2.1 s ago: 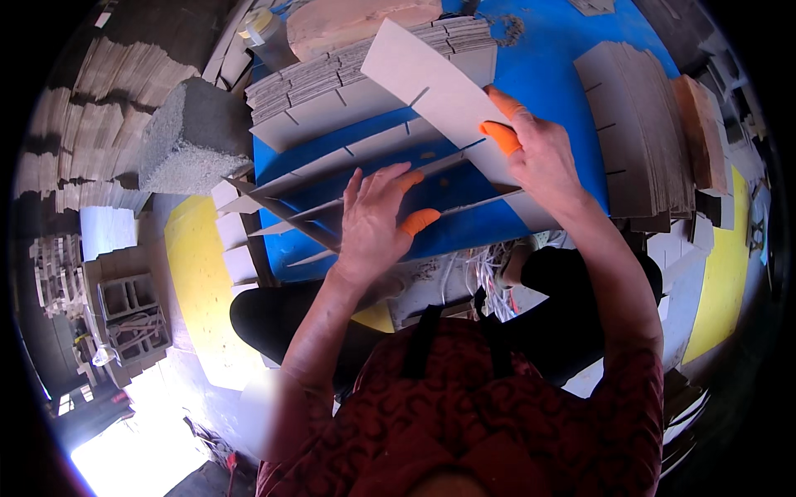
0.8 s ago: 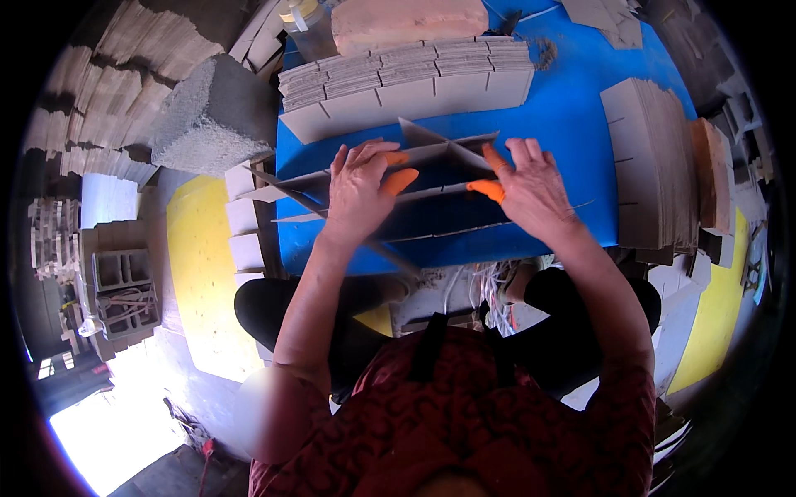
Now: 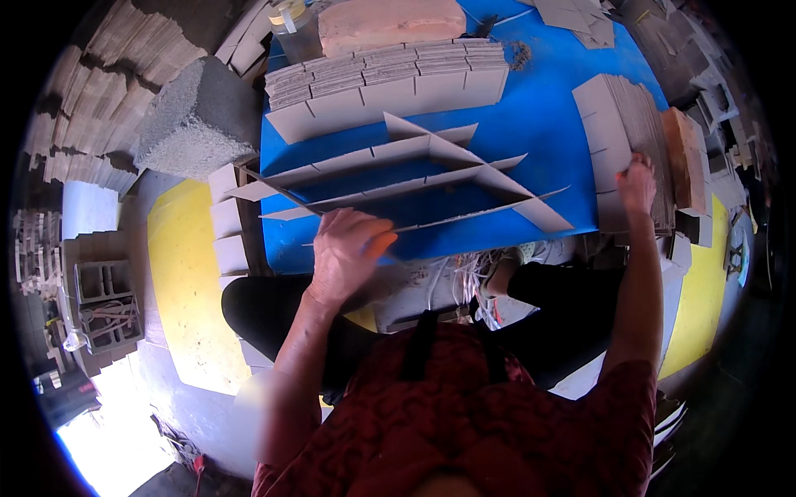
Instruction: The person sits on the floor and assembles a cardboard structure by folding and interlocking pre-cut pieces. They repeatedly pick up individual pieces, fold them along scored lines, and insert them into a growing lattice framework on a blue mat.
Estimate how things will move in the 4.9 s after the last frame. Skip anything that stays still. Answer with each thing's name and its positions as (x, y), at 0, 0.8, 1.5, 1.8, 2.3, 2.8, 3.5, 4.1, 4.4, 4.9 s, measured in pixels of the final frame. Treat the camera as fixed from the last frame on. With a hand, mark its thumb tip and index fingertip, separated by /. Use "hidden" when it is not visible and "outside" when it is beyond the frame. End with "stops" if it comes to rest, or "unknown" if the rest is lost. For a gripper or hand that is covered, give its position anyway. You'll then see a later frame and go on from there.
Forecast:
cardboard lattice: (392, 189) (330, 202) (330, 202) (330, 202) (330, 202) (330, 202) (330, 202) (344, 205) (332, 198) (220, 275)
short slotted cardboard strip: (607, 149) (504, 119) (403, 157) (421, 182) (344, 150) (344, 150) (344, 150) hidden hidden hidden
short slotted cardboard strip: hidden hidden hidden hidden (402, 135) (355, 154) (357, 193) hidden hidden hidden
short slotted cardboard strip: hidden (334, 179) (312, 200) (311, 200) (276, 215) (269, 214) (272, 213) (417, 180) (463, 152) (450, 154)
left hand: (388, 238)/(385, 226) (332, 236)/(337, 219) (302, 244)/(307, 230) (300, 244)/(308, 231) (273, 259)/(284, 239) (271, 250)/(281, 237) (264, 259)/(281, 237) (366, 237)/(355, 194) (318, 202)/(310, 189) (207, 316)/(205, 308)
right hand: (630, 169)/(637, 147) (560, 194)/(565, 154) (476, 204)/(453, 155) (454, 203)/(438, 170) (482, 210)/(474, 149) (438, 210)/(409, 153) (397, 226)/(376, 195) (456, 168)/(454, 161) (499, 173)/(496, 159) (491, 177)/(487, 172)

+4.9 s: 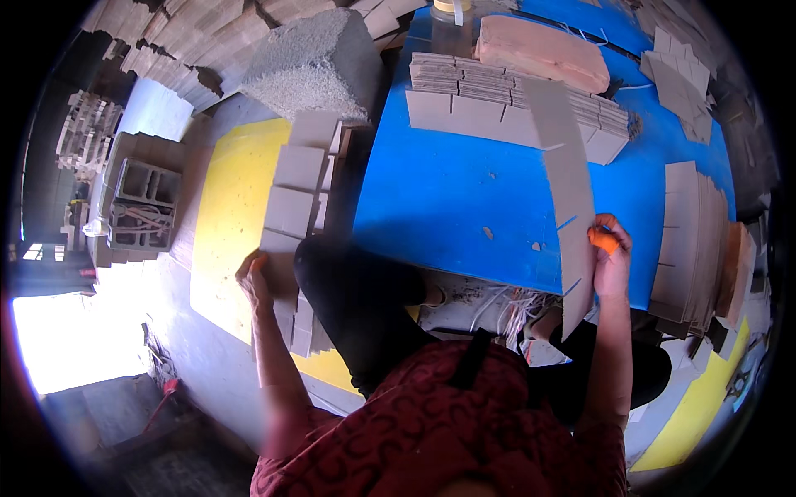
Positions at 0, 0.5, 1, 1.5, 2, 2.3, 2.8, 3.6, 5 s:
cardboard lattice: (294, 224) (306, 207) (312, 189) stops
short slotted cardboard strip: (568, 199) (610, 154) (556, 129) (553, 116) (513, 129) (519, 134) (505, 136) (518, 148) (386, 191)
long slotted cardboard strip: hidden (497, 119) (497, 119) (520, 163) (600, 190) stops
long slotted cardboard strip: hidden hidden hidden (540, 121) (540, 121) (540, 121) (567, 161) (575, 185) (575, 185)
long slotted cardboard strip: hidden hidden hidden hidden hidden hidden (540, 121) (531, 120) (502, 157)
left hand: (260, 258)/(260, 250) (285, 233)/(281, 227) (429, 102)/(443, 85) (493, 171)/(491, 161) (478, 168)/(480, 157) (439, 97)/(443, 86) (478, 163)/(473, 158) (441, 98)/(439, 88) (476, 247)/(483, 192)
right hand: (595, 234)/(593, 227) (633, 190)/(634, 171) (593, 181)/(592, 140) (577, 181)/(596, 120) (540, 183)/(552, 130) (549, 189)/(557, 132) (543, 198)/(547, 146) (557, 216)/(557, 160) (685, 242)/(703, 224)

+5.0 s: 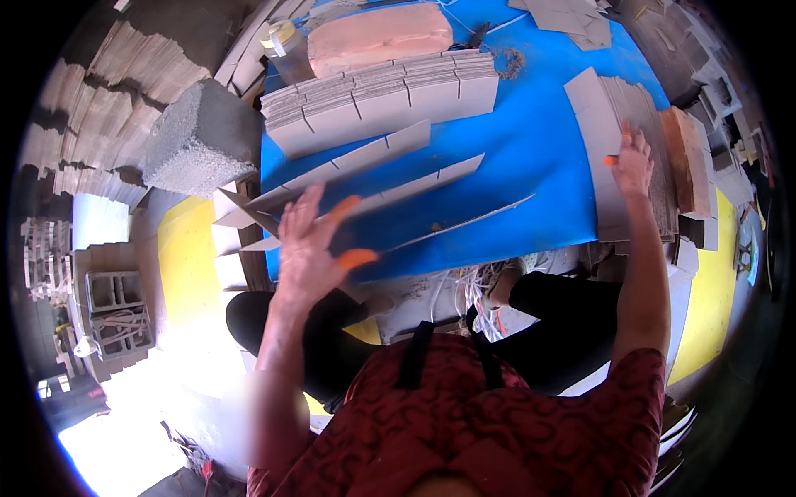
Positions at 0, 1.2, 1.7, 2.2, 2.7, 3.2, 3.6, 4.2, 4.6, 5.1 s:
long slotted cardboard strip: (442, 230) (442, 230) (442, 230) (442, 230) (442, 230) (406, 251) (395, 255) (380, 259) stops
long slotted cardboard strip: (386, 196) (335, 217) (374, 211) stops
long slotted cardboard strip: (342, 165) (342, 165) (335, 169) (341, 177) (333, 185) (324, 190) stops
short slotted cardboard strip: (599, 149) (442, 134) (419, 146) (418, 161) (397, 194) stops
short slotted cardboard strip: hidden hidden hidden hidden (590, 155) (620, 116) (428, 164) (381, 165) (371, 180) (364, 185)
short slotted cardboard strip: hidden hidden hidden hidden hidden hidden (323, 177) (277, 235) stops
left hand: (366, 254)/(350, 202) (429, 219)/(421, 188) (368, 174)/(364, 160) (357, 181)/(365, 171) (350, 195)/(352, 179) (372, 268)/(368, 250) (358, 256)/(371, 243) (265, 275)/(268, 262) (265, 273)/(278, 260) (264, 273)/(283, 259)
right hand: (616, 154)/(629, 128) (501, 180)/(491, 131) (483, 193)/(470, 143) (483, 204)/(463, 155) (514, 160)/(513, 132) (653, 153)/(657, 133) (491, 216)/(489, 183) (468, 208)/(434, 160) (453, 207)/(407, 160) (434, 214)/(401, 172)

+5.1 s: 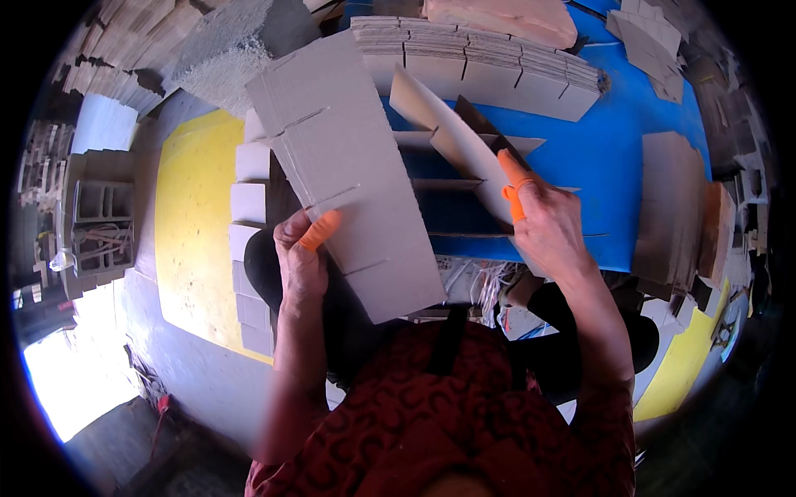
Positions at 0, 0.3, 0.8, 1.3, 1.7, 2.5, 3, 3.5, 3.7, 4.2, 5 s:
cardboard lattice: hidden hidden (406, 190) (406, 190) (406, 190) (406, 190) (406, 190) (407, 185) (255, 123) (241, 219) (263, 167)
short slotted cardboard strip: (460, 149) (459, 163) hidden hidden hidden (460, 170) hidden hidden hidden hidden hidden
short slotted cardboard strip: hidden hidden (407, 195) (459, 147) (413, 159) (399, 176) (400, 182) hidden hidden hidden hidden
short slotted cardboard strip: (348, 176) (350, 180) (379, 195) (304, 183) (300, 181) (327, 180) (487, 127) (542, 177) (621, 155) (664, 200) (596, 120)
left hand: (316, 218)/(338, 205) (311, 235)/(341, 207) (347, 219)/(371, 212) (274, 223)/(280, 208) (272, 219)/(275, 205) (304, 204)/(311, 194) (397, 266)/(387, 207) (364, 176)/(370, 165) (198, 195)/(189, 179) (220, 253)/(220, 246) (230, 193)/(231, 183)
right hand: (522, 204)/(511, 152) (496, 208)/(492, 168) (460, 228)/(473, 208) (519, 218)/(518, 156) (472, 224)/(465, 169) (436, 216)/(421, 172) (533, 155)/(529, 127) (584, 188)/(573, 175) (652, 179)/(646, 168) (686, 213)/(693, 200) (636, 139)/(630, 116)

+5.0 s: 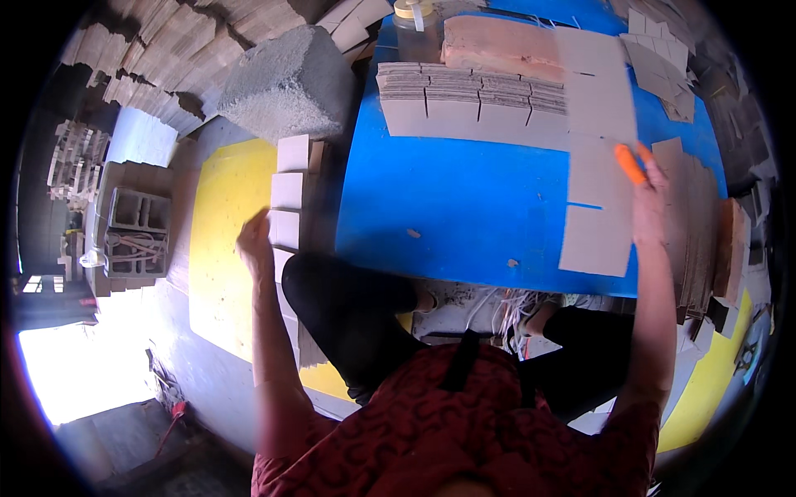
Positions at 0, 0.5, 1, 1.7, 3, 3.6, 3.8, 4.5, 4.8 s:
short slotted cardboard strip: (599, 149) (535, 162) (666, 211) (657, 215) stops
bundle of long slotted cardboard strips: hidden hidden hidden (625, 367) (650, 387) (712, 281) (549, 225) (503, 136) (503, 136)
left hand: (265, 220)/(266, 211) (406, 124)/(410, 79) (401, 153)/(395, 123) (292, 222)/(280, 228) (293, 223)/(281, 229) (552, 255)/(560, 209) (540, 258)/(544, 202) (452, 135)/(463, 138) (447, 160)/(458, 158)
right hand: (637, 163)/(630, 141) (571, 176)/(569, 139) (680, 242)/(690, 226) (589, 400)/(581, 407) (625, 404)/(624, 395) (669, 384)/(672, 374) (625, 342)/(619, 322) (626, 173)/(615, 174) (635, 209)/(629, 208)

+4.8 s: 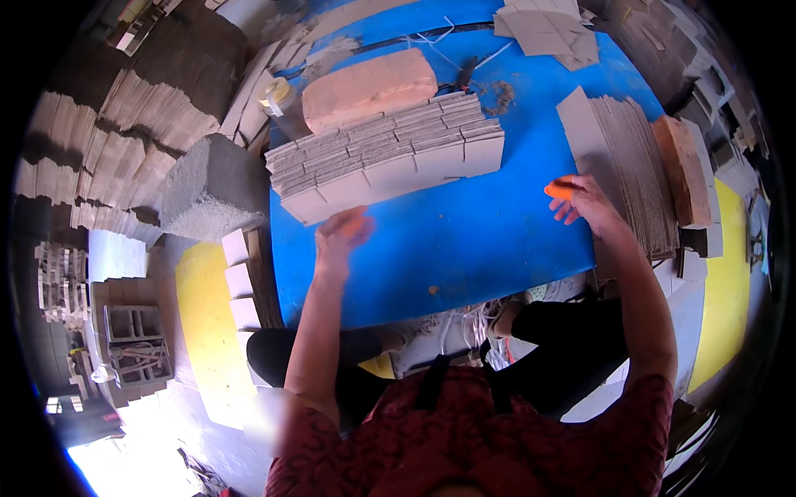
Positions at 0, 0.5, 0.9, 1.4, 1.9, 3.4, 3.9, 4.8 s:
bundle of short slotted cardboard strips: (655, 287) (655, 287) (655, 287) (669, 292) (673, 289) (664, 287) (655, 286) (659, 306)
left hand: (350, 216)/(362, 208) (364, 268)/(365, 254) (348, 261)/(351, 248) (349, 256)/(349, 244) stops
right hand: (553, 185)/(551, 185) (691, 270)/(686, 254) (636, 358)/(624, 355) (649, 321)/(642, 312) (647, 297)/(646, 288) (637, 322)/(633, 324) (608, 307)/(632, 310) (637, 344)/(638, 333)

